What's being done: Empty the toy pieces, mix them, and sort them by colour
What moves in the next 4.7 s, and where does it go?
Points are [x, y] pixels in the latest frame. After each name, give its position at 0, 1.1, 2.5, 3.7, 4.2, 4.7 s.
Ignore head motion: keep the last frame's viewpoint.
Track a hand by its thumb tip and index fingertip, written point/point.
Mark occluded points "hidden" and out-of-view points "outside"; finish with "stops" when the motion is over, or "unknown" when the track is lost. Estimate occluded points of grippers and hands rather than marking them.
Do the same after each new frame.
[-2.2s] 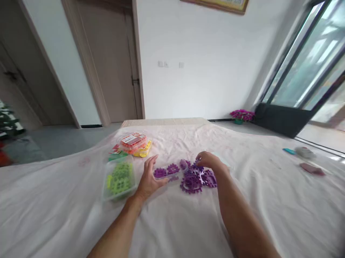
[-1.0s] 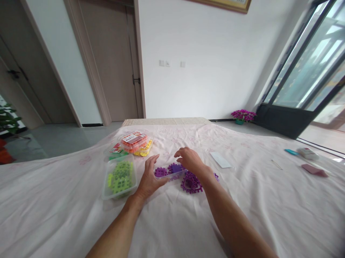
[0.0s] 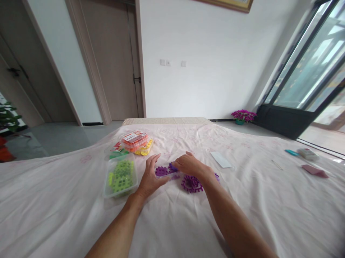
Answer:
right hand: [174, 164]/[178, 169] [189, 169]/[189, 170] [170, 164]/[173, 167] [169, 164]/[170, 169] [187, 153]/[185, 155] [192, 164]/[192, 164]

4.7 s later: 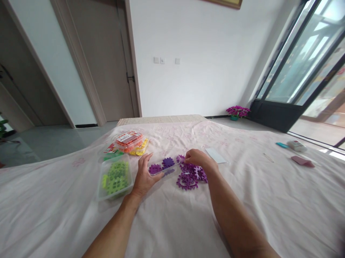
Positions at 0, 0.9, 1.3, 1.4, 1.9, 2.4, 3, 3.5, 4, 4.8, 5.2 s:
small purple toy connector: hidden [185, 163] [184, 147] [177, 150] [170, 169] [170, 170] [169, 171] hidden hidden hidden hidden
purple perforated toy gear: [181, 159] [181, 159] [181, 159] [181, 159] hidden hidden [181, 158] [182, 147] [158, 167] [153, 168] [153, 168]
left hand: [161, 172]/[152, 154] [161, 172]/[153, 154] [162, 172]/[153, 154] [162, 172]/[153, 155] [162, 172]/[152, 154] [162, 172]/[153, 154] [161, 171]/[152, 154] [162, 172]/[153, 154] [166, 176]/[158, 155] [166, 175]/[161, 159] [166, 175]/[162, 165]
right hand: [187, 161]/[188, 161] [188, 164]/[187, 164] [188, 148]/[186, 145] [183, 150]/[180, 148] [172, 162]/[170, 164] [163, 163]/[168, 169] [184, 162]/[182, 155] [182, 154]/[183, 143] [164, 171]/[160, 161] [173, 166]/[170, 166] [170, 167]/[170, 166]

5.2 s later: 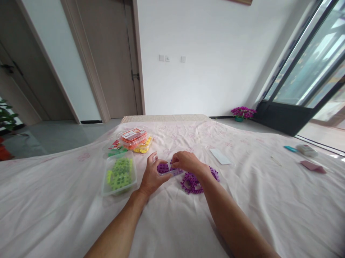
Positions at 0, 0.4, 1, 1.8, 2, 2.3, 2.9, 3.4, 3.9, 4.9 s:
small clear plastic box: [169, 170] [169, 169] [170, 169] [170, 170] [170, 170] [169, 170] [165, 164] [165, 164] [167, 166] [167, 167]
small purple toy connector: hidden hidden hidden hidden hidden hidden [187, 161] [187, 153] [174, 154] [173, 163]
left hand: [170, 174]/[166, 164] [170, 174]/[166, 163] [170, 174]/[166, 161] [170, 173]/[165, 159] [170, 173]/[165, 159] [169, 172]/[164, 158] [166, 168]/[158, 155] [166, 168]/[158, 155] [167, 171]/[160, 156] [167, 171]/[161, 157]
right hand: [174, 166]/[174, 165] [173, 163]/[172, 161] [180, 154]/[177, 154] [177, 165]/[169, 165] [177, 166]/[170, 166] [176, 163]/[169, 163] [187, 161]/[187, 158] [189, 157]/[185, 154] [176, 157]/[174, 152] [178, 163]/[172, 164]

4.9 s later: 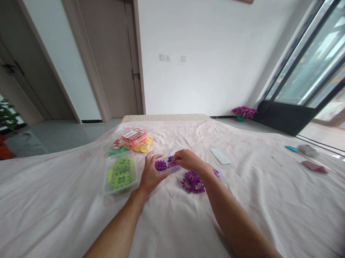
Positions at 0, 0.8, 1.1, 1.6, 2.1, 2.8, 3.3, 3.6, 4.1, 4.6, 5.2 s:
purple perforated toy gear: hidden [197, 166] [196, 166] [196, 165] [188, 159] [175, 153] [174, 160] stops
right hand: [179, 162]/[172, 164] [196, 160]/[191, 156] [198, 167]/[192, 163] [195, 160]/[193, 159] [187, 163]/[185, 156] [172, 158]/[173, 149] [176, 163]/[172, 153] [181, 159]/[176, 161] [183, 161]/[181, 166] [181, 159]/[173, 159] [197, 169]/[194, 160]

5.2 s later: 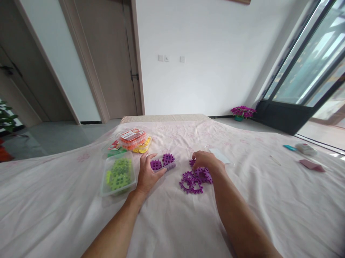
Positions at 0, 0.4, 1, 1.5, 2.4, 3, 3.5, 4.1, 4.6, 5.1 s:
purple toy gear ring: [195, 163] [194, 156] [162, 160] [160, 166] stops
purple toy gear ring: hidden [195, 167] [195, 167] [195, 167] [194, 165] [185, 150] [174, 160] [174, 160] [169, 158] [169, 158]
left hand: [164, 168]/[156, 155] [165, 170]/[159, 156] [169, 172]/[160, 154] [169, 171]/[161, 154] [165, 169]/[157, 154] [167, 171]/[159, 155] [168, 173]/[162, 156] [169, 173]/[163, 157] [166, 170]/[159, 155] [165, 169]/[157, 155]
right hand: [196, 169]/[192, 160] [194, 163]/[192, 154] [161, 170]/[164, 156] [166, 166]/[162, 160] [195, 166]/[191, 159] [186, 156]/[182, 145] [180, 161]/[170, 156] [178, 160]/[171, 156] [186, 153]/[180, 152] [189, 182]/[183, 178]

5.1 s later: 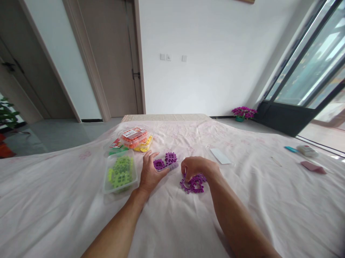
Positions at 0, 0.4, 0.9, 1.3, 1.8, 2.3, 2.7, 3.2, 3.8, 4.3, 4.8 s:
purple toy gear ring: [187, 184] [191, 165] [186, 164] [186, 162] [189, 159] [169, 160] [163, 165] [157, 163] stops
pile of purple toy gears: [197, 181] [197, 181] [197, 181] [197, 181] [197, 181] [197, 181] [197, 181] [197, 181] [194, 176] [188, 155] [187, 155]
right hand: [190, 181]/[184, 177] [194, 162]/[189, 160] [192, 161]/[187, 155] [190, 166]/[185, 158] [192, 162]/[188, 153] [173, 165]/[166, 155] [167, 169]/[160, 160] [185, 155]/[182, 146] [190, 184]/[188, 168] [183, 157]/[183, 149] [188, 154]/[185, 154]

